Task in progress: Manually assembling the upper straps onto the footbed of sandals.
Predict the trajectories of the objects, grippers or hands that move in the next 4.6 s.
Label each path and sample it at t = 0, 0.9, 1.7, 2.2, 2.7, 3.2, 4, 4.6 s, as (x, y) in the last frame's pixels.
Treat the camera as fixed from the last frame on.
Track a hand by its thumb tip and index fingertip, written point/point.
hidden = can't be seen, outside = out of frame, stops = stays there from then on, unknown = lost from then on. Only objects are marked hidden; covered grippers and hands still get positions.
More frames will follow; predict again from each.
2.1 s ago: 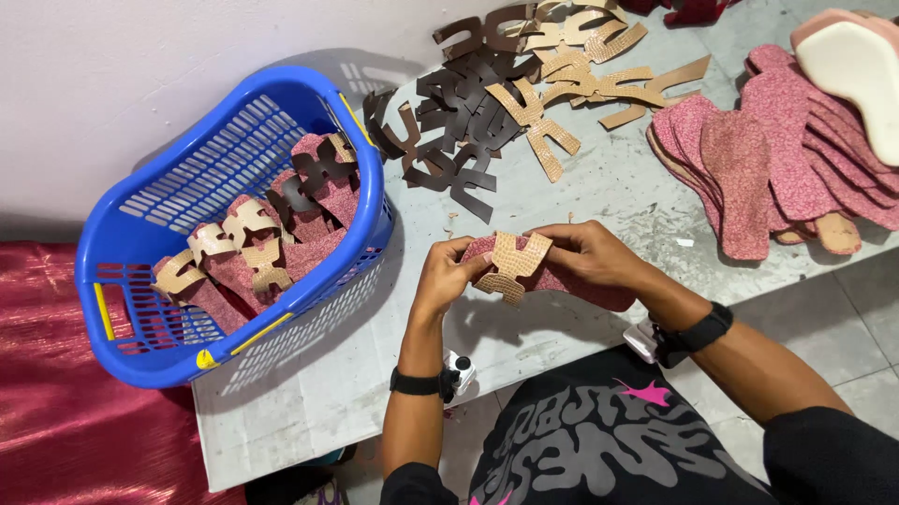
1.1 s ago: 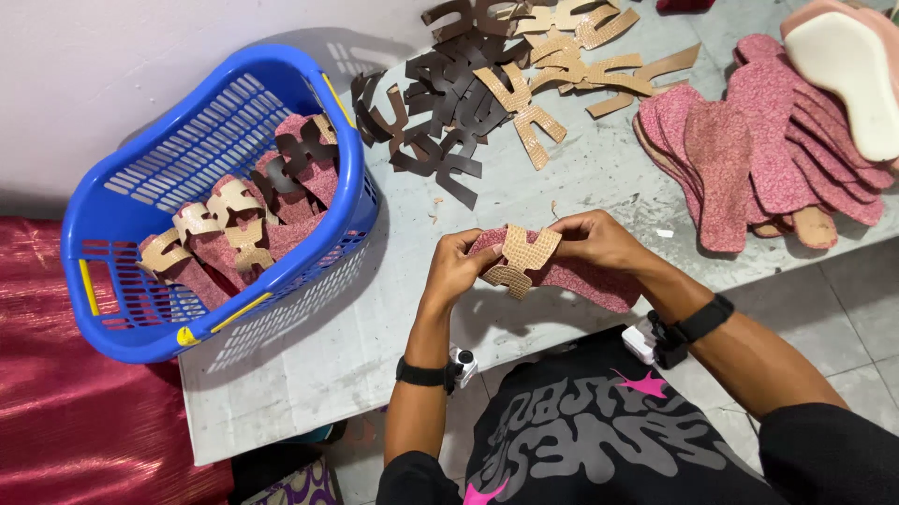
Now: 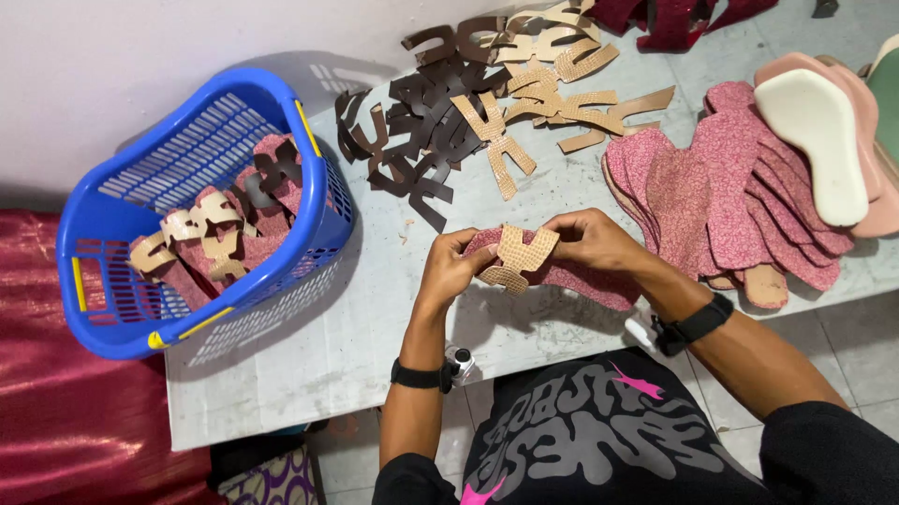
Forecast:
pink speckled sandal footbed: (556, 267) (560, 257) (584, 244) (589, 240) (595, 249) stops
tan textured H-shaped strap: (517, 257) (525, 249) (550, 238) (558, 230) (563, 240) (563, 238) (564, 245) (563, 246)
left hand: (498, 247)/(502, 242) (505, 235)/(509, 233) (530, 232)/(534, 224) (538, 221)/(542, 211) (540, 242)/(544, 224) (537, 242)/(539, 234) (531, 254)/(536, 243) (528, 257)/(533, 243)
right hand: (545, 248)/(538, 244) (553, 238)/(550, 238) (573, 228)/(570, 228) (580, 222)/(575, 220) (585, 230)/(580, 228) stops

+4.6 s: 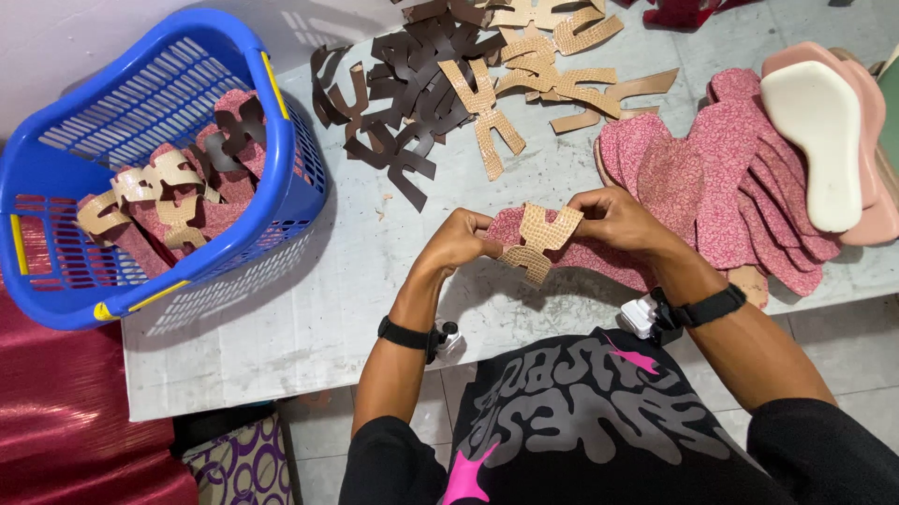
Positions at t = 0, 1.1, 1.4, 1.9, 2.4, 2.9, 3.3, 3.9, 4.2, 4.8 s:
pink speckled sandal footbed: (575, 250) (559, 228) (553, 217) (545, 217) (537, 212) (528, 213) (524, 214) (527, 213) (531, 215) (529, 231)
tan textured H-shaped strap: (539, 241) (535, 205) (531, 191) (525, 184) (518, 176) (511, 173) (508, 175) (511, 175) (514, 177) (509, 199)
left hand: (502, 252)/(509, 236) (474, 191)/(499, 204) (486, 208)/(498, 191) (496, 224)/(489, 182) (499, 219)/(498, 198) (514, 221)/(499, 194) (506, 212)/(493, 194) (508, 217)/(494, 195) (457, 207)/(448, 183) (455, 186)/(470, 191)
right hand: (565, 230)/(562, 228) (562, 204)/(553, 198) (561, 196)/(550, 167) (550, 189)/(543, 162) (546, 186)/(538, 155) (538, 186)/(534, 158) (534, 190)/(530, 160) (535, 189)/(531, 163) (539, 191)/(538, 161) (535, 206)/(526, 180)

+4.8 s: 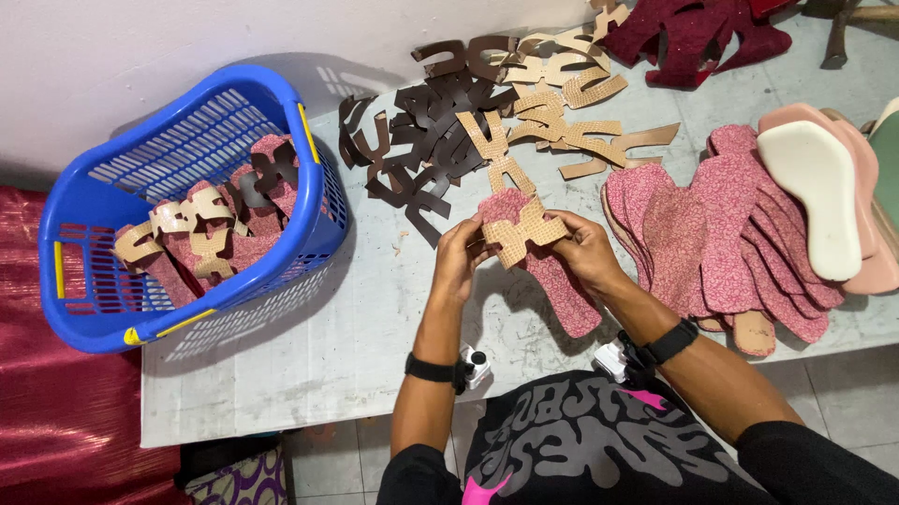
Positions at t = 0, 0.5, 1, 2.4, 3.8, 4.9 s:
pink speckled sandal footbed: (541, 262) (550, 273) (556, 263) (558, 273) (559, 293) (557, 297)
tan textured H-shaped strap: (523, 231) (521, 258) (525, 250) (524, 262) (526, 276) (526, 277)
left hand: (472, 217)/(486, 223) (495, 264)/(503, 242) (503, 257)/(511, 244) (503, 270)/(509, 264) (502, 283)/(511, 274) (503, 282)/(511, 274)
right hand: (547, 239)/(539, 214) (540, 252)/(528, 239) (546, 240)/(532, 227) (542, 247)/(532, 240) (545, 283)/(533, 279) (541, 298)/(535, 284)

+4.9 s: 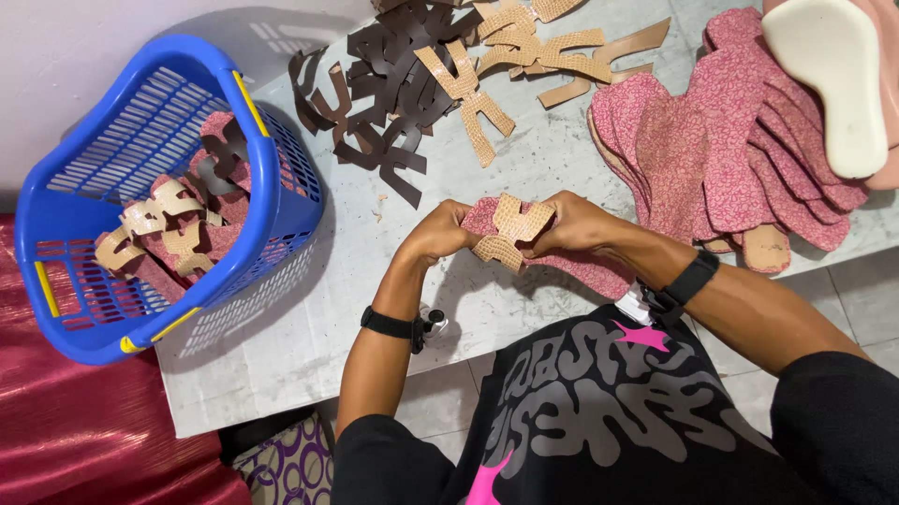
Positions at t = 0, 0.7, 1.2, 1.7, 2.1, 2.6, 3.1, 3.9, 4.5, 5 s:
pink speckled sandal footbed: (548, 248) (552, 254) (550, 256) (553, 268) (530, 268) (441, 300) (420, 301) (447, 300) (446, 295) (451, 301)
tan textured H-shaped strap: (511, 231) (508, 238) (498, 243) (498, 253) (472, 251) (408, 285) (387, 293) (409, 286) (406, 281) (414, 289)
left hand: (488, 241)/(496, 231) (483, 248)/(491, 236) (476, 261)/(483, 244) (479, 267)/(486, 251) (457, 261)/(465, 244) (379, 296)/(386, 246) (371, 298)/(380, 276) (391, 285)/(400, 275) (391, 280)/(402, 265) (401, 287)/(408, 278)
right hand: (529, 253)/(522, 238) (531, 241)/(517, 241) (539, 238)/(520, 234) (550, 236)/(539, 233) (507, 262)/(506, 241) (436, 283)/(444, 276) (408, 288)/(413, 279) (435, 283)/(430, 277) (431, 278)/(425, 269) (443, 284)/(443, 279)

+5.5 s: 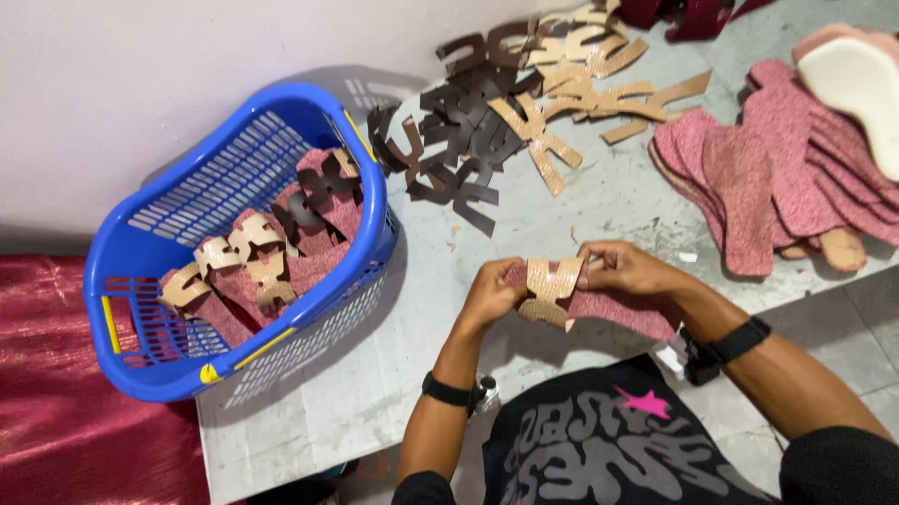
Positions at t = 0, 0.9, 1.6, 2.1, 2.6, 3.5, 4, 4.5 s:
pink speckled sandal footbed: (590, 296) (691, 242) (754, 156) (760, 155) (746, 169) (707, 211) (623, 251) (585, 271)
tan textured H-shaped strap: (549, 289) (645, 219) (705, 142) (708, 145) (691, 154) (665, 192) (589, 230) (553, 250)
left hand: (535, 283)/(537, 277) (624, 218)/(637, 205) (691, 134)/(695, 122) (698, 139)/(701, 126) (670, 153)/(676, 140) (659, 176)/(658, 174) (572, 220)/(577, 213) (535, 241)/(539, 234)
right hand: (582, 279)/(580, 276) (697, 220)/(686, 221) (753, 133)/(725, 135) (755, 136)/(731, 140) (740, 166)/(706, 160) (686, 216)/(664, 203) (607, 261)/(590, 241) (566, 278)/(555, 260)

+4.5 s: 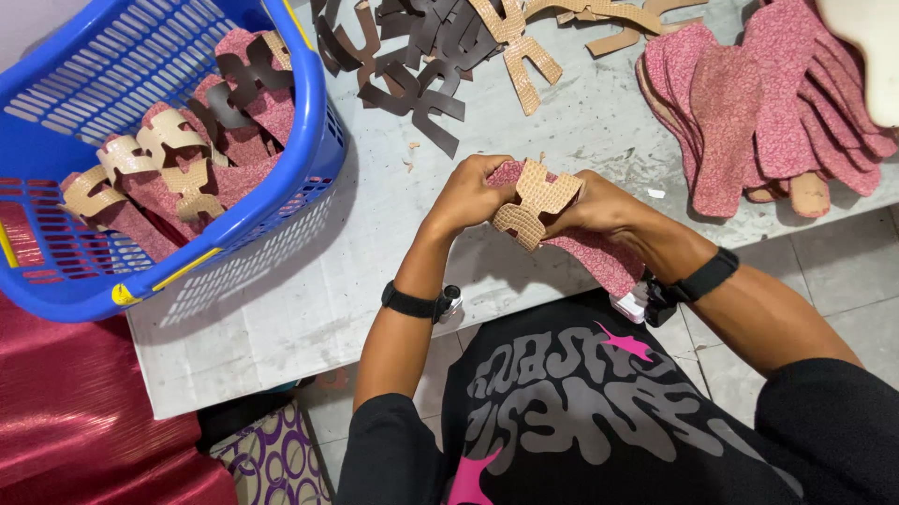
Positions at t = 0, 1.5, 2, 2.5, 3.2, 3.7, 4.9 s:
pink speckled sandal footbed: (567, 229) (553, 250) (561, 251) (581, 248) (683, 214) (698, 201) (692, 197)
tan textured H-shaped strap: (535, 202) (521, 227) (528, 226) (546, 228) (642, 208) (654, 196) (653, 193)
left hand: (517, 192)/(523, 182) (503, 215)/(510, 207) (510, 217)/(516, 210) (528, 220)/(536, 210) (629, 196)/(628, 190) (644, 181)/(642, 174) (635, 191)/(634, 182)
right hand: (545, 234)/(536, 211) (541, 256)/(524, 237) (554, 253)/(537, 239) (573, 251)/(557, 239) (661, 221)/(649, 219) (678, 215)/(652, 200) (673, 210)/(648, 197)

